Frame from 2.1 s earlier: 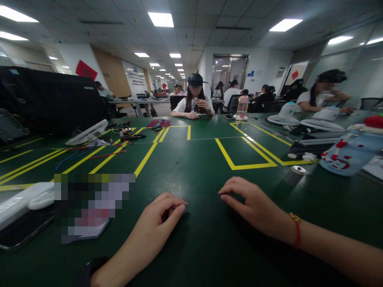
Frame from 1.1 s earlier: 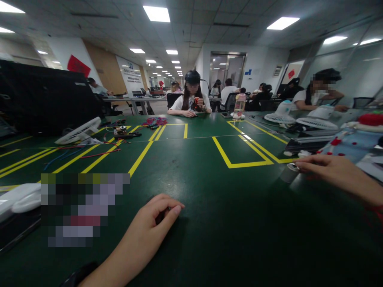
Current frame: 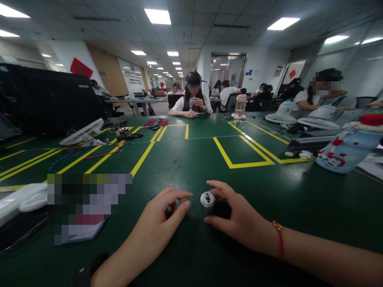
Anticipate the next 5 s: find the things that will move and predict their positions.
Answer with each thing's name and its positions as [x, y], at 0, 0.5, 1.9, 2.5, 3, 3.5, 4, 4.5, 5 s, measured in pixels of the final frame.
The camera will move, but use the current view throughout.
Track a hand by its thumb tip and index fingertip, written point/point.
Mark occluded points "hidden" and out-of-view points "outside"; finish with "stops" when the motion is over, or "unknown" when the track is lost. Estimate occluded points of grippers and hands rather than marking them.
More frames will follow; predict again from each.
silver metal cylinder: [207, 204] [213, 203] [296, 174] [296, 174] [295, 175] [246, 185] [208, 199] [218, 198] [298, 171]
small black ring: [208, 197] [213, 196] [207, 209] hidden hidden hidden [208, 194] [210, 204] [208, 206]
left hand: [189, 202]/[196, 198] [208, 196]/[212, 193] [180, 205]/[184, 209] [184, 209]/[185, 217] [183, 210]/[186, 218] [182, 207]/[186, 217] [202, 196]/[208, 193] [208, 206]/[212, 206] [173, 204]/[178, 208]
right hand: [209, 219]/[206, 182] [216, 217]/[208, 195] [221, 214]/[213, 196] [296, 166]/[296, 166] [301, 168]/[300, 159] [253, 190]/[247, 172] [212, 214]/[209, 181] [220, 210]/[212, 186] [290, 172]/[294, 159]

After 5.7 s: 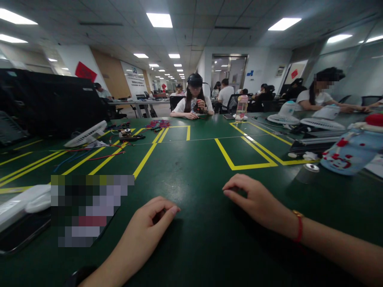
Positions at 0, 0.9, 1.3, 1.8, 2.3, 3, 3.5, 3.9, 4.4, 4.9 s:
silver metal cylinder: [307, 174] [306, 173] [231, 192] [215, 202] [221, 202] [306, 174] [306, 174] [306, 174] [285, 171] [210, 203]
small black ring: hidden hidden hidden [214, 194] [213, 200] [210, 209] hidden hidden hidden [209, 195]
left hand: [178, 206]/[180, 216] [178, 207]/[180, 215] [179, 207]/[180, 215] [213, 192]/[217, 194] [211, 208]/[213, 206] [180, 202]/[182, 207] [180, 204]/[182, 211] [180, 205]/[183, 212] [181, 204]/[182, 213] [192, 202]/[195, 198]
right hand: [227, 191]/[224, 192] [311, 168]/[312, 161] [238, 199]/[230, 178] [217, 215]/[211, 186] [224, 214]/[217, 193] [251, 198]/[246, 174] [290, 165]/[286, 161] [308, 164]/[308, 165] [287, 176]/[285, 159] [212, 220]/[211, 179]

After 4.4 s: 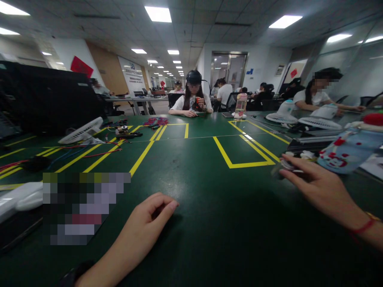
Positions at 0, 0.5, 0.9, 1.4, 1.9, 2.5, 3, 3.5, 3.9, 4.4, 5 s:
silver metal cylinder: [282, 169] [206, 201] [216, 200] [282, 168] [307, 172] [307, 172] [307, 172] [269, 183] [223, 197] [209, 201] [229, 189]
small black ring: hidden [206, 193] [204, 198] [204, 207] [204, 207] hidden hidden hidden hidden [209, 193] [205, 208]
left hand: [177, 201]/[178, 211] [188, 200]/[192, 196] [203, 197]/[205, 198] [174, 201]/[177, 199] [173, 202]/[176, 206] [173, 202]/[176, 209] [172, 203]/[175, 210] [172, 202]/[176, 209] [173, 201]/[175, 209] [205, 191]/[210, 192] [196, 205]/[201, 199]
right hand: [284, 174]/[283, 157] [208, 217]/[208, 177] [219, 211]/[213, 190] [276, 173]/[282, 159] [229, 203]/[223, 179] [310, 161]/[311, 162] [314, 163]/[318, 163] unknown

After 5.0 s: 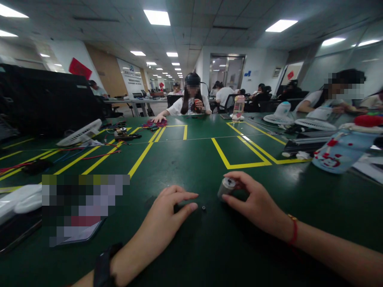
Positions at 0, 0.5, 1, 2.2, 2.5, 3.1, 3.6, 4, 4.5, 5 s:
silver metal cylinder: [226, 189] [296, 172] [296, 172] [296, 172] [296, 172] [293, 173] [211, 209] [211, 206] [212, 207] [210, 222]
left hand: [195, 205]/[199, 199] [171, 202]/[175, 204] [171, 205]/[176, 209] [173, 206]/[177, 212] [173, 206]/[177, 213] [172, 208]/[176, 214] [173, 207]/[176, 213] [173, 210]/[178, 216] stops
right hand: [230, 195]/[228, 176] [276, 176]/[288, 155] [250, 173]/[247, 170] [296, 163]/[300, 163] [298, 162]/[301, 162] [299, 168]/[298, 161] [218, 205]/[213, 189] [214, 189]/[205, 207] [217, 189]/[206, 206] [217, 208]/[200, 194]

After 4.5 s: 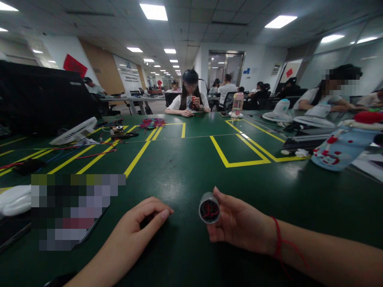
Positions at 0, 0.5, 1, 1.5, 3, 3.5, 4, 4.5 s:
silver metal cylinder: [209, 208] [207, 224] [209, 246] [202, 246] [199, 209] [208, 207] [295, 170] [295, 172]
small black ring: hidden hidden [206, 219] hidden [198, 203] [200, 206] [198, 211] [198, 211]
left hand: [169, 211]/[174, 218] [170, 211]/[174, 218] [170, 211]/[175, 219] [169, 211]/[174, 219] [194, 203]/[202, 201] [198, 209]/[202, 208] [165, 203]/[169, 206] [166, 204]/[168, 211]
right hand: [215, 189]/[203, 206] [214, 208]/[197, 194] [219, 247]/[200, 219] [208, 267]/[192, 231] [202, 221]/[201, 190] [209, 223]/[203, 193] [287, 174]/[291, 163] [208, 220]/[203, 203]

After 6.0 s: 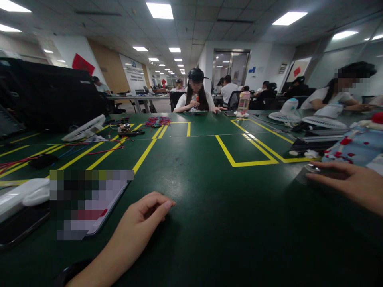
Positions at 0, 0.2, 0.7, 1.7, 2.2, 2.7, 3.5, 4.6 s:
silver metal cylinder: [306, 174] [308, 174] [254, 190] [219, 201] [304, 173] [304, 173] [304, 173] [210, 204]
small black ring: [208, 209] [208, 209] [208, 209] [208, 209] [208, 209] hidden hidden [210, 195]
left hand: [174, 201]/[177, 208] [174, 202]/[178, 209] [176, 202]/[177, 209] [203, 208]/[209, 208] [173, 201]/[178, 200] [174, 203]/[178, 207] [177, 207]/[181, 213] [187, 200]/[192, 195]
right hand: [312, 174]/[317, 168] [301, 177]/[312, 165] [256, 200]/[255, 178] [220, 216]/[214, 189] [298, 174]/[306, 162] [212, 201]/[211, 200] [310, 163]/[314, 163] [214, 221]/[212, 178]

